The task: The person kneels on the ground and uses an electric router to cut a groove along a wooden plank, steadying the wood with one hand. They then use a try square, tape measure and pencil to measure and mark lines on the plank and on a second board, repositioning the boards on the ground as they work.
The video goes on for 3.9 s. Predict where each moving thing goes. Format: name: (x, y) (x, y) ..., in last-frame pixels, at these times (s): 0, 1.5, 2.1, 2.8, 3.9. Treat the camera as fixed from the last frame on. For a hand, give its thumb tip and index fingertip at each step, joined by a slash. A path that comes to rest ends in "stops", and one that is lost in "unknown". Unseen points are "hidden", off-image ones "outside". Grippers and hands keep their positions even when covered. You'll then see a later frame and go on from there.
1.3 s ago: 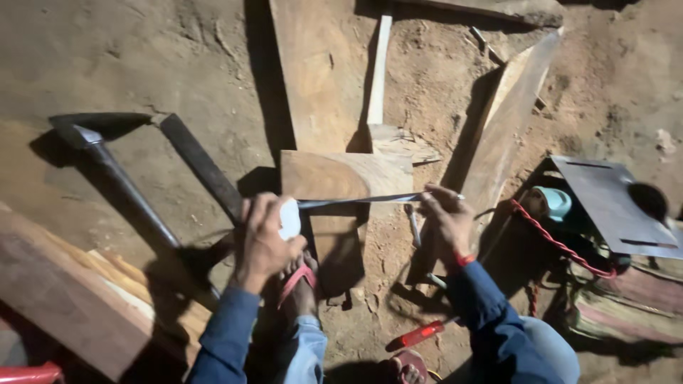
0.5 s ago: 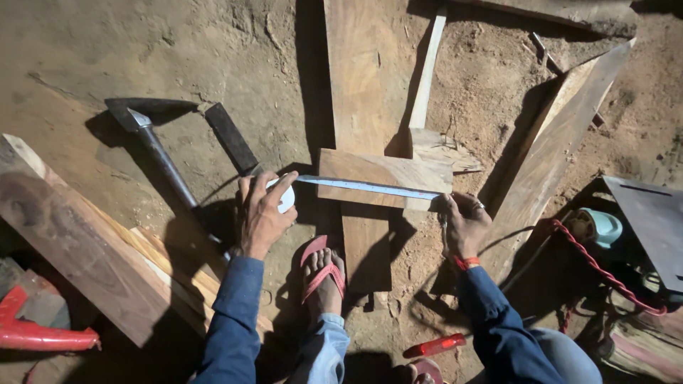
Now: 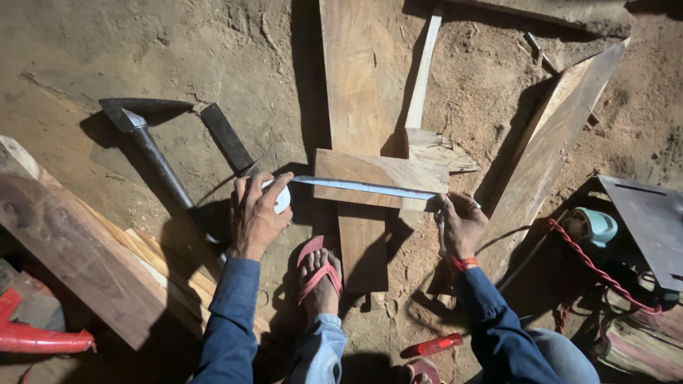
tape measure: (279, 197) (289, 189) (349, 244) (378, 256) (398, 259)
left hand: (285, 208)/(290, 176) (292, 200)/(301, 168) (352, 264)/(357, 229) (391, 268)/(378, 225) (396, 217)/(414, 159)
right hand: (446, 198)/(452, 193) (453, 199)/(455, 191) (443, 208)/(445, 198) (392, 242)/(393, 227) (405, 243)/(396, 238)

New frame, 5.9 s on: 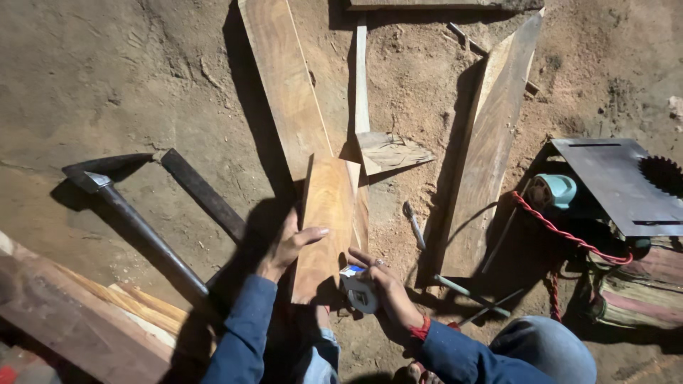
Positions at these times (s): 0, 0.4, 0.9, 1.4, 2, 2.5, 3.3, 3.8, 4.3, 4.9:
tape measure: (360, 291) (361, 287) (377, 268) (364, 271) (368, 270) (381, 268) stops
short wooden board: (324, 229) (328, 212) (298, 193) (338, 187) (342, 190) (309, 179) (301, 187) (297, 189) (296, 190) (305, 188)
black try square: (213, 205) (213, 205) (213, 205) (213, 205) (213, 205) (213, 205) (213, 205) (197, 196) (175, 227) (305, 189)
left hand: (321, 230)/(321, 209) (327, 204)/(297, 187) (288, 185)/(273, 185) (346, 199)/(351, 180) (315, 229)/(308, 227) (273, 185)/(255, 190) (319, 213)/(315, 202) (249, 266)/(232, 248) (225, 279)/(206, 267) (258, 182)/(245, 166)
right hand: (368, 269)/(351, 253) (371, 270)/(355, 253) (395, 248)/(387, 240) (388, 255)/(381, 243) (386, 246)/(384, 235) (388, 248)/(388, 238) (382, 217)/(381, 201) (371, 192)/(367, 180) (370, 186)/(364, 173) (363, 195)/(362, 169)

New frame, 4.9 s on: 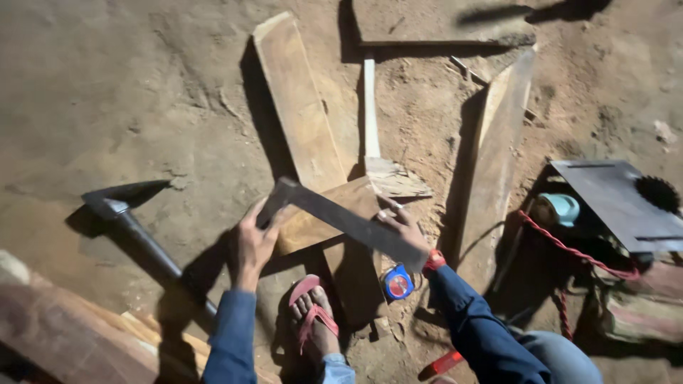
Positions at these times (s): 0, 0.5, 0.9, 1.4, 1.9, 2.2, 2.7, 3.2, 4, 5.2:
short wooden board: (326, 213) (320, 216) (320, 214) (322, 215) (323, 210) (322, 193) (324, 204) (326, 229) (321, 173) (330, 181)
black try square: (336, 217) (362, 215) (368, 211) (370, 214) (370, 212) (367, 202) (374, 217) (373, 245) (366, 179) (390, 188)
teal electric circular saw: (603, 211) (603, 211) (603, 211) (603, 211) (603, 211) (603, 211) (603, 211) (603, 211) (603, 211) (630, 215)
wedge-shaped wood scrap: (396, 179) (396, 179) (396, 179) (396, 179) (396, 179) (396, 179) (396, 179) (392, 170) (417, 116) (417, 116)
left hand: (284, 209)/(269, 194) (330, 191)/(329, 167) (333, 190)/(336, 168) (331, 196)/(334, 168) (328, 242)/(340, 182) (327, 222)/(345, 166) (328, 235)/(350, 179) (328, 259)/(350, 206) (329, 207)/(345, 151) (338, 212)/(351, 151)
right hand: (378, 218)/(376, 194) (380, 217)/(374, 202) (380, 216)/(374, 202) (381, 213)/(373, 201) (387, 232)/(379, 226) (426, 262)/(419, 267) (563, 275)/(553, 270) (407, 189)/(406, 158) (488, 273)/(473, 274) (626, 253)/(605, 248)

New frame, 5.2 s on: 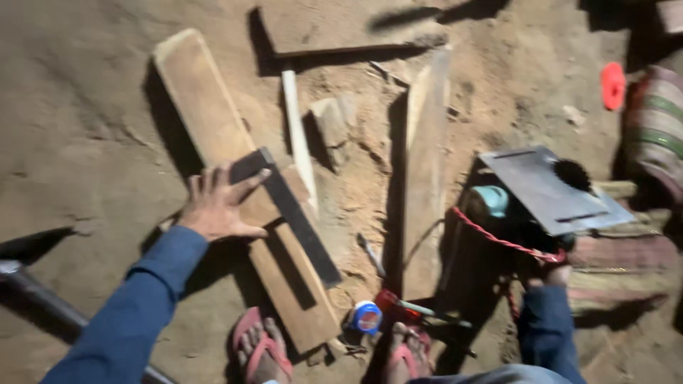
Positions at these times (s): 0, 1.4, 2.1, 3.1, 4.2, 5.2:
teal electric circular saw: (539, 201) (378, 224) (367, 233) (363, 231) (387, 234) (367, 236)
left hand: (262, 237)/(265, 172) (266, 246)/(274, 183) stops
right hand: (545, 235)/(528, 233) (395, 253)/(405, 218) (381, 270)/(394, 235) (375, 275)/(381, 236) (401, 285)/(414, 243) (383, 291)/(384, 249)

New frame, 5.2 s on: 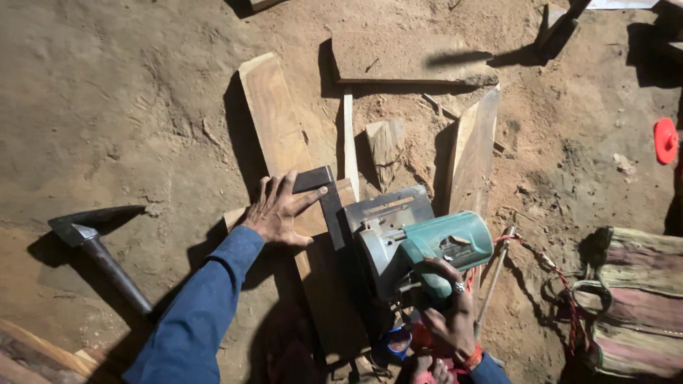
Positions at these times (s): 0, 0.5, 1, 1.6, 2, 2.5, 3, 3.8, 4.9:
short wooden board: (293, 214) (294, 213) (295, 213) (294, 211) (288, 220) (291, 213) (291, 215) (278, 226) (324, 259)
black try square: (334, 219) (332, 212) (332, 214) (337, 233) (337, 247) (330, 230) (328, 228) (256, 160) (201, 185)
teal electric circular saw: (416, 245) (408, 231) (398, 195) (384, 167) (399, 141) (551, 180) (566, 223) (568, 218) (568, 218)
left hand: (308, 243)/(326, 190) (305, 243)/(325, 189) (296, 239)/(324, 189) (283, 233)/(305, 194) (275, 231)/(300, 199) (296, 241)/(318, 187) (299, 242)/(318, 189) (216, 172)/(185, 181) (314, 287)/(303, 244)
right hand: (425, 304)/(429, 263) (411, 273)/(418, 242) (405, 240)/(405, 203) (395, 199)/(395, 162) (425, 124)/(433, 115) (599, 193)/(596, 188) (609, 259)/(605, 249) (457, 262)/(454, 250) (346, 263)/(336, 238)

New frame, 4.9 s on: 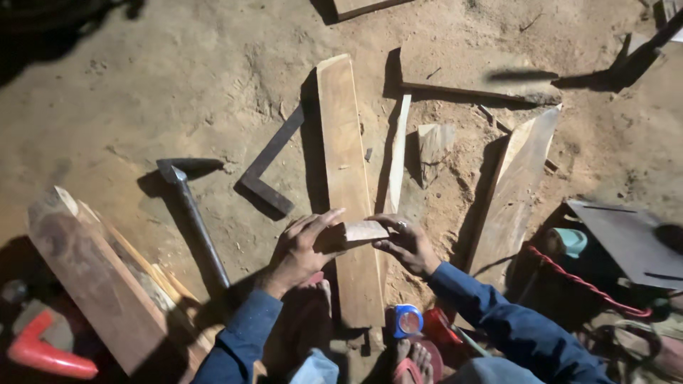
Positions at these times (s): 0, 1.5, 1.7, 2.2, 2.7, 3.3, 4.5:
tape measure: (407, 321) (400, 326) (415, 340) (466, 335) (390, 285) (429, 203) (453, 226)
short wooden board: (357, 233) (352, 206) stops
grey pencil: (434, 274) (434, 274) (434, 274) (452, 273) (357, 270) (269, 235) (282, 221)
left hand: (344, 250)/(341, 208) (338, 251)/(341, 245) (416, 270)/(434, 265) (432, 269)/(439, 263) (375, 275)/(376, 275) (296, 233)/(297, 239) (285, 237)/(295, 217)
right hand: (378, 243)/(372, 219) (399, 348)/(392, 317) (414, 350)/(407, 325) (481, 337)/(466, 321) (385, 305)/(384, 277) (416, 211)/(425, 203) (440, 229)/(448, 221)

